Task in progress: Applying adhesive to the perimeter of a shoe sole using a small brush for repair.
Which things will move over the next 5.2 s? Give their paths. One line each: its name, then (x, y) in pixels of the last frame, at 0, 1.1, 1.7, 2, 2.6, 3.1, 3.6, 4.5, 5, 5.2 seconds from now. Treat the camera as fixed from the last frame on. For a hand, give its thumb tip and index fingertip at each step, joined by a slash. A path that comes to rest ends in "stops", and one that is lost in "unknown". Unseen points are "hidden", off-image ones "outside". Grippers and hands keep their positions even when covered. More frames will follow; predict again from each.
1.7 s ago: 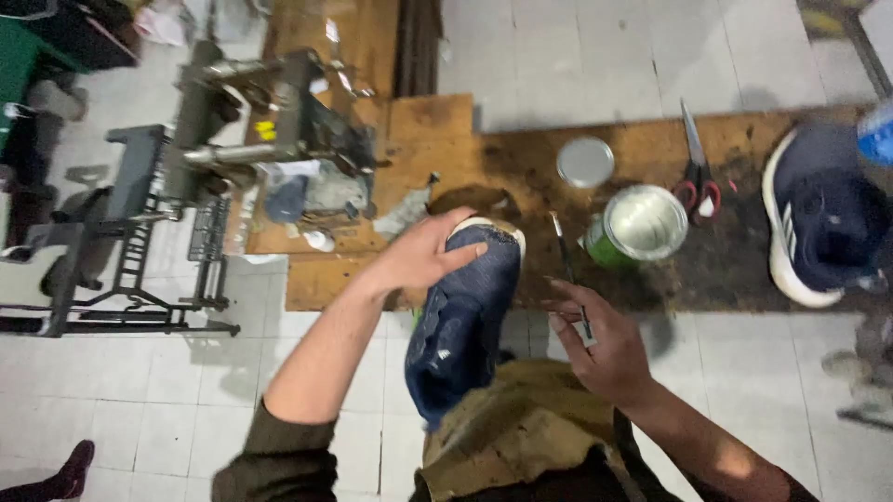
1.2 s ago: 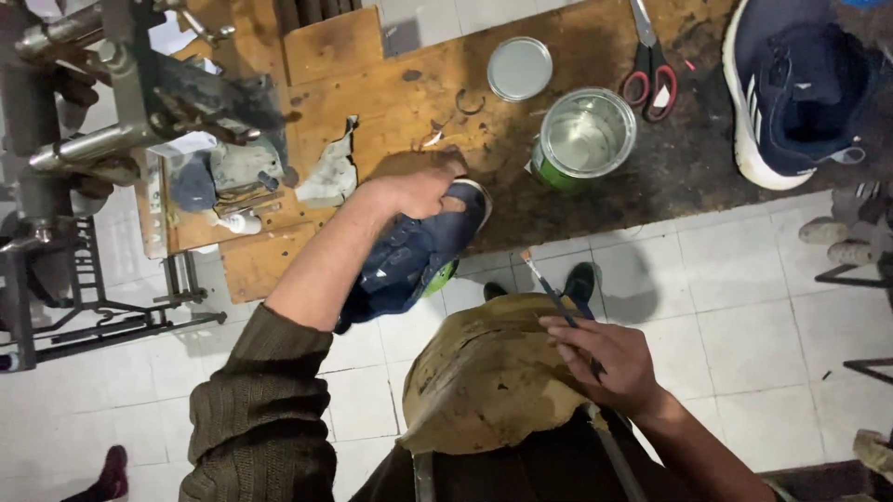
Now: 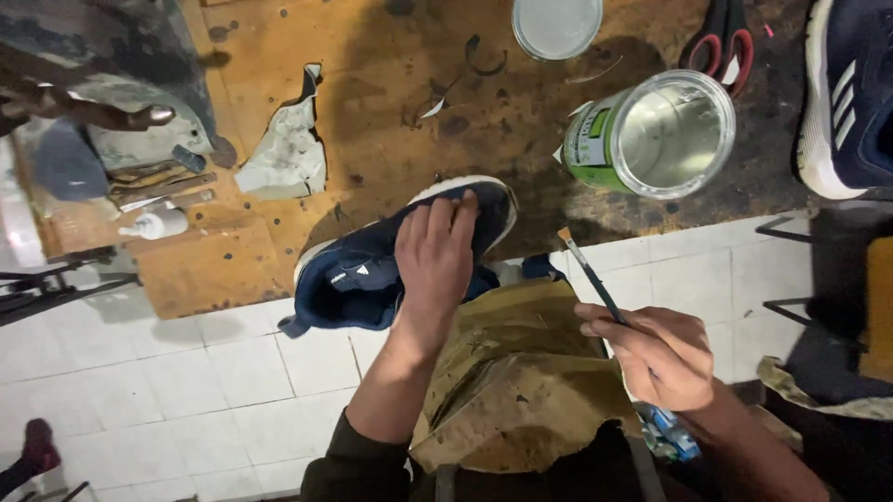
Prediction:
small dark-handled brush: (608, 303) (765, 301) (782, 158) (744, 134) (725, 141) outside (744, 285) (574, 239) (563, 238) (561, 234)
left hand: (468, 203)/(467, 193) (466, 224)/(477, 209) (474, 210)/(485, 208) (471, 211)/(485, 209) (473, 206)/(486, 206) (477, 210)/(484, 204) (470, 220)/(483, 208) (466, 213)/(476, 212) (467, 228)/(478, 221) (468, 227)/(479, 218)
right hand: (620, 345)/(592, 321) (837, 340)/(754, 343) (819, 162)/(806, 160) (757, 137)/(766, 135) (742, 137)/(752, 130) outside (764, 203)/(691, 184) (574, 253)/(573, 257) (566, 255)/(570, 253) (565, 247)/(569, 249)

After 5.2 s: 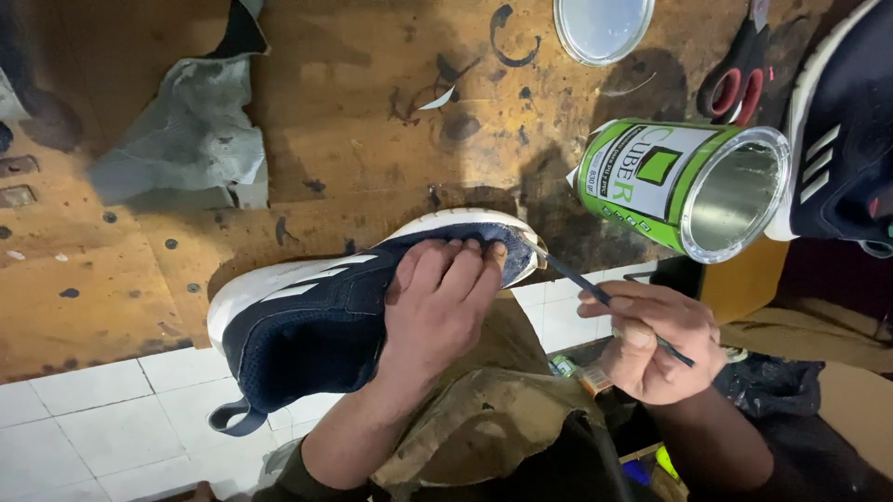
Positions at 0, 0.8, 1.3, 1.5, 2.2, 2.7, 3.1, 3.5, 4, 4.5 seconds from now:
small dark-handled brush: (608, 301) (625, 298) (616, 283) (617, 288) (613, 292) (608, 300) (619, 313) (622, 316) (610, 298) (621, 297)
left hand: (487, 278)/(490, 259) (486, 261)/(492, 253) (481, 266)/(491, 251) (484, 261)/(494, 250) (489, 273)/(490, 260) (481, 261)/(492, 253) (482, 260)/(493, 253) (481, 265)/(495, 249) (487, 271)/(491, 256) (488, 278)/(491, 260)
right hand: (628, 327)/(608, 313) (661, 316)/(624, 319) (653, 303)/(618, 291) (657, 305)/(636, 289) (645, 317)/(616, 315) (644, 325)/(621, 320) (647, 335)/(631, 327) (654, 343)/(637, 334) (650, 325)/(620, 316) (656, 311)/(630, 314)

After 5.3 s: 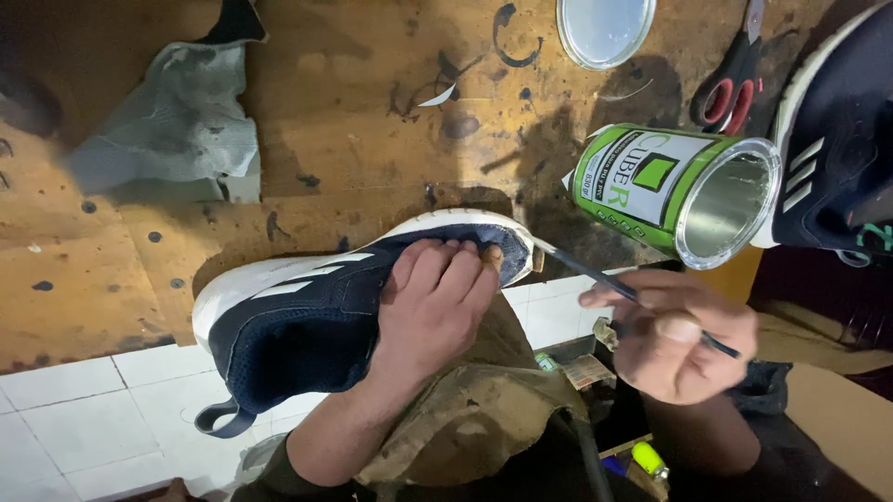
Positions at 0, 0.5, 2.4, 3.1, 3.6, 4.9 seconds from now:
small dark-handled brush: (632, 296) (624, 304) (808, 311) (782, 223) hidden (615, 319)
right hand: (672, 315)/(632, 316) (666, 324)/(648, 317) (837, 397)/(801, 372) (842, 220)/(812, 224) unknown

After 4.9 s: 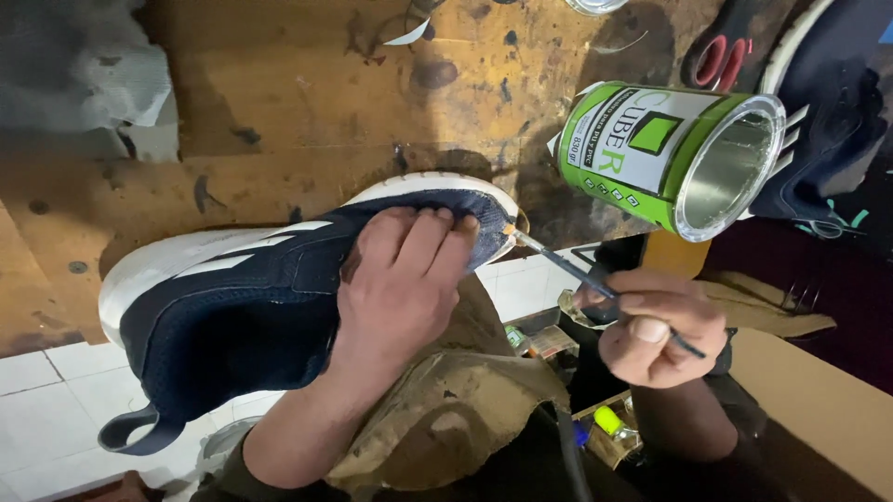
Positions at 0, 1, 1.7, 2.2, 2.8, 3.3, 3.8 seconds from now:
navy sneaker with white sole: (300, 296) (304, 293) (308, 292) (309, 291) stops
small dark-handled brush: (607, 293) (592, 310) (602, 311) (597, 313) (588, 324) (586, 335) (603, 307)
right hand: (641, 312)/(637, 308) (604, 347)/(607, 331) (615, 341)/(620, 330) (610, 343)/(611, 333) (615, 354)/(603, 343) (610, 362)/(595, 347) (645, 335)/(620, 323)

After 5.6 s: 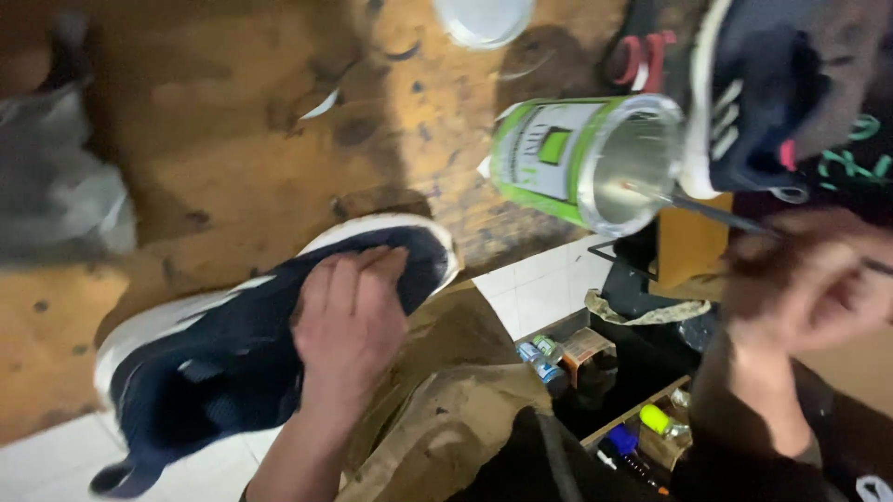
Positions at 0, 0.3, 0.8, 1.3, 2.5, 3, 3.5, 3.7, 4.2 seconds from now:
navy sneaker with white sole: (271, 342) (276, 336) (284, 332) (285, 328) (302, 318) (302, 316) (303, 314) (300, 319) (295, 327)
small dark-handled brush: (754, 227) (707, 177) (711, 164) hidden (582, 220) (562, 227) (584, 219) (565, 225) (560, 210)
left hand: (377, 265)/(401, 247) (388, 259)/(407, 253) (393, 256)/(410, 253) (418, 253)/(400, 274) (419, 243)/(399, 249) (422, 249)/(394, 256) (425, 246)/(392, 259) (423, 251)/(395, 261) (414, 249)/(398, 264)
right hand: (851, 244)/(792, 235) (762, 176)/(747, 187) (773, 155)/(756, 166) unknown

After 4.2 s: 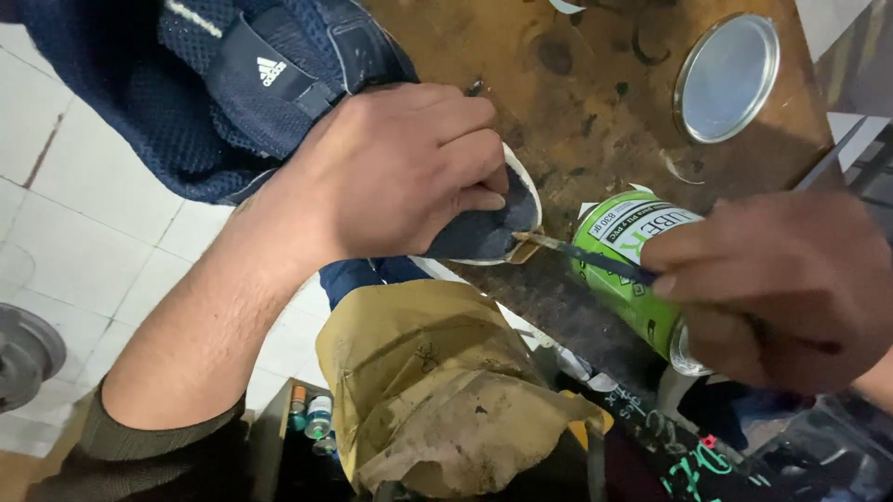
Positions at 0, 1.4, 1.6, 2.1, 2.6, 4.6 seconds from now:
navy sneaker with white sole: (314, 128) (379, 83) (382, 83) (371, 85) (360, 88) (356, 179)
small dark-handled brush: (670, 286) (666, 239) (662, 217) (685, 211) (687, 221) hidden
left hand: (505, 191)/(481, 185) (522, 188)/(501, 178) (519, 188)/(500, 180) (502, 192)/(488, 182) (498, 194)/(483, 185) (537, 165)/(492, 155)
right hand: (696, 313)/(666, 285) (679, 247)/(625, 253) (676, 235)/(615, 221) (695, 228)/(657, 213) (688, 235)/(669, 220) (772, 494)/(748, 451)

